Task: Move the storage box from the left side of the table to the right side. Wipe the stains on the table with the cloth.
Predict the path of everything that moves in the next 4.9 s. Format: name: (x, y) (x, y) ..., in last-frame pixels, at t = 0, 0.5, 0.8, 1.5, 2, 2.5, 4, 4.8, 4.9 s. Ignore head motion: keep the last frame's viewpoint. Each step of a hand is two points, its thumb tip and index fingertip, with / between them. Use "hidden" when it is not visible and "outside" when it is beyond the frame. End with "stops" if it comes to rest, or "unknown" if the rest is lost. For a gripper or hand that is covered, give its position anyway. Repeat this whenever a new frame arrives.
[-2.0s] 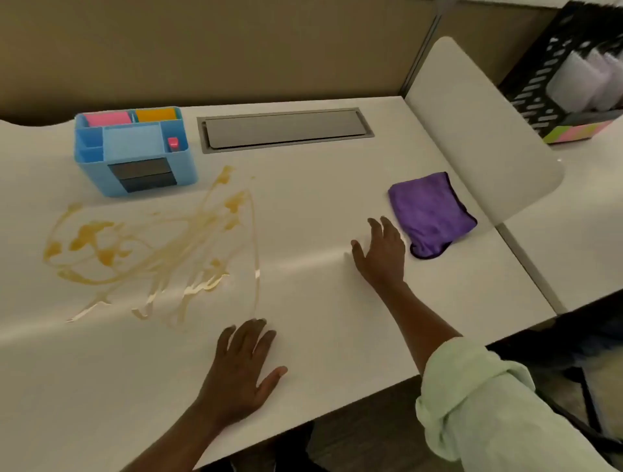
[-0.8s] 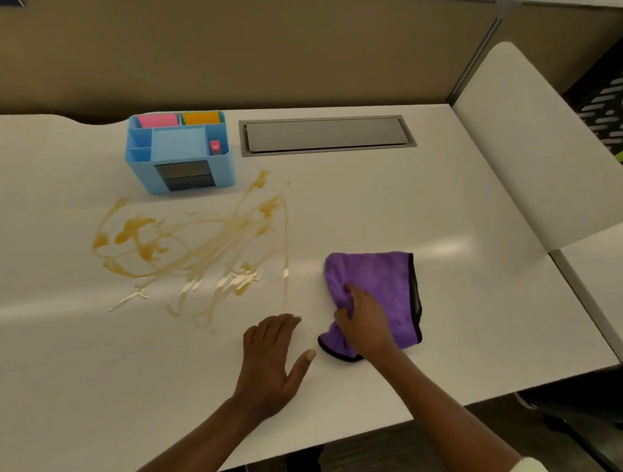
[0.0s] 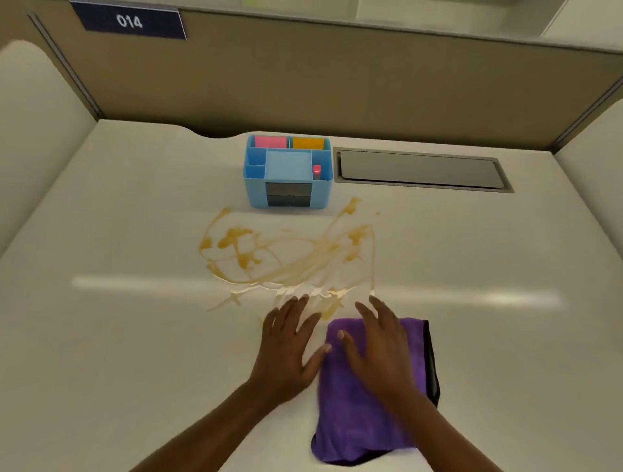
blue desk organizer box: (288, 172) (288, 170) (283, 169) (141, 182) stops
purple cloth with black trim: (375, 389) (365, 369) (365, 369) (365, 369) (378, 387) (426, 278) (364, 263) (415, 265) (391, 271)
left hand: (325, 343)/(318, 312) (248, 169)/(244, 181) (242, 170)/(240, 177) (95, 200)/(94, 208) (218, 347)/(203, 333) (220, 361)/(200, 348) (206, 336)/(187, 329) (246, 362)/(229, 350) (281, 378)/(264, 363)
right hand: (342, 332)/(356, 305) (326, 176)/(329, 179) (321, 173)/(320, 179) (183, 185)/(210, 164) (321, 391)/(352, 337) (386, 277)/(399, 252) (346, 263)/(332, 247) (390, 248)/(401, 235) (360, 267)/(368, 250)

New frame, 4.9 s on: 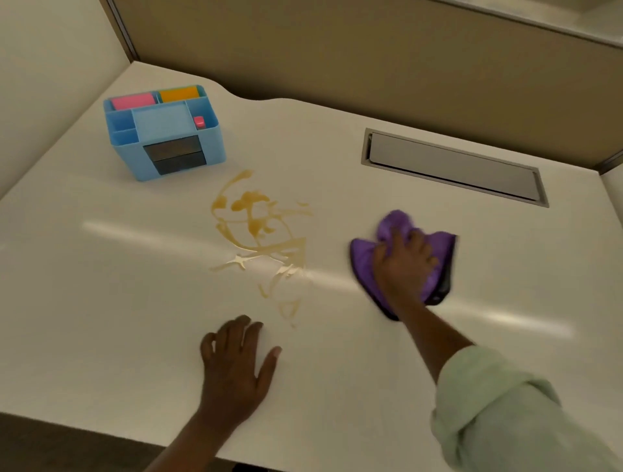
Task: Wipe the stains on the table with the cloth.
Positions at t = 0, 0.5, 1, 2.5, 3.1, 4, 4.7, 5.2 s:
purple cloth with black trim: (403, 266) (474, 274) (514, 298) (332, 218) (278, 188) (308, 220) (322, 242) (333, 165)
left hand: (274, 349)/(259, 332) (324, 361)/(301, 337) (322, 360)/(299, 334) (186, 285)/(165, 276) stops
right hand: (373, 255)/(384, 239) (456, 253)/(466, 241) (494, 277)/(496, 259) (309, 207)/(314, 190) (254, 180)/(251, 159) (281, 216)/(271, 196) (294, 242)/(295, 215) (302, 154)/(307, 143)

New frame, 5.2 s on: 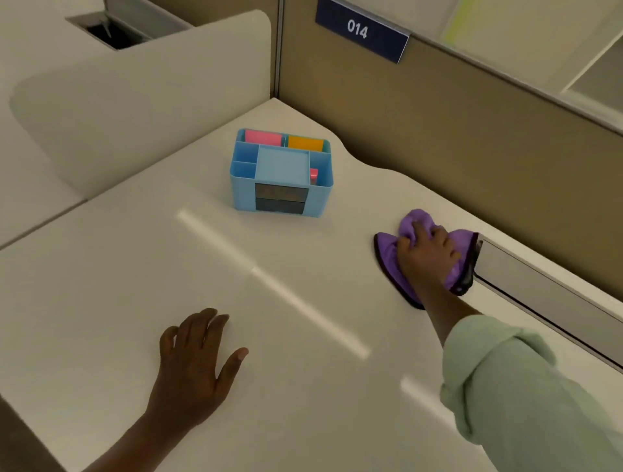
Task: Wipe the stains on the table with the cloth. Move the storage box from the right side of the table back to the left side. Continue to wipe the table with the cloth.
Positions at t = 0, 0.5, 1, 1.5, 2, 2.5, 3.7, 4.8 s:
blue desk organizer box: (282, 173) (282, 173) (282, 173) (333, 189) (433, 237) stops
purple cloth with black trim: (426, 259) (300, 372) (306, 367) (306, 367) (306, 367) (301, 362) (317, 342) (366, 465)
left hand: (237, 345)/(219, 319) (235, 345)/(214, 317) (230, 175)/(226, 185) (280, 176)/(286, 187) (389, 213)/(384, 223) (182, 338)/(175, 317) (147, 342)/(141, 326) (184, 414)/(178, 391)
right hand: (401, 239)/(409, 228) (262, 383)/(263, 339) (335, 168)/(347, 179) (378, 209)/(369, 214) (481, 263)/(472, 269) (261, 385)/(280, 328) (295, 372)/(283, 323) outside/(336, 441)

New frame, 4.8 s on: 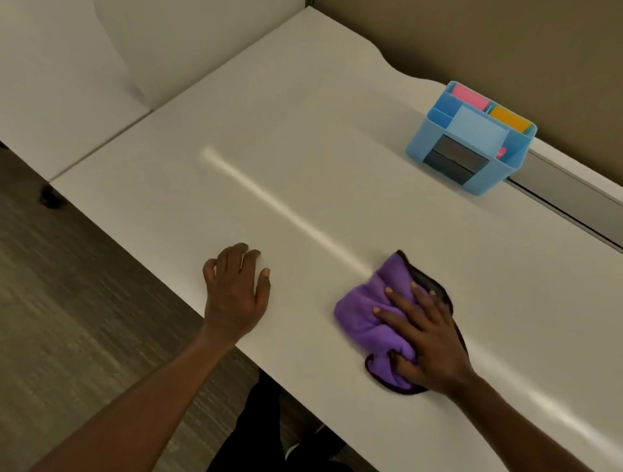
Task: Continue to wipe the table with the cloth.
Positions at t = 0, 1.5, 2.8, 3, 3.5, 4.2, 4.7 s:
purple cloth with black trim: (399, 321) (475, 270) (369, 328) (381, 339) (418, 406) (590, 435) outside
left hand: (260, 269)/(252, 257) (245, 256)/(225, 237) (358, 304)/(348, 281) (380, 324)/(360, 285) (430, 388)/(410, 384) outside outside
right hand: (386, 340)/(378, 295) (449, 274)/(465, 246) (348, 361)/(344, 319) (384, 402)/(378, 364) (457, 428)/(463, 413) outside outside

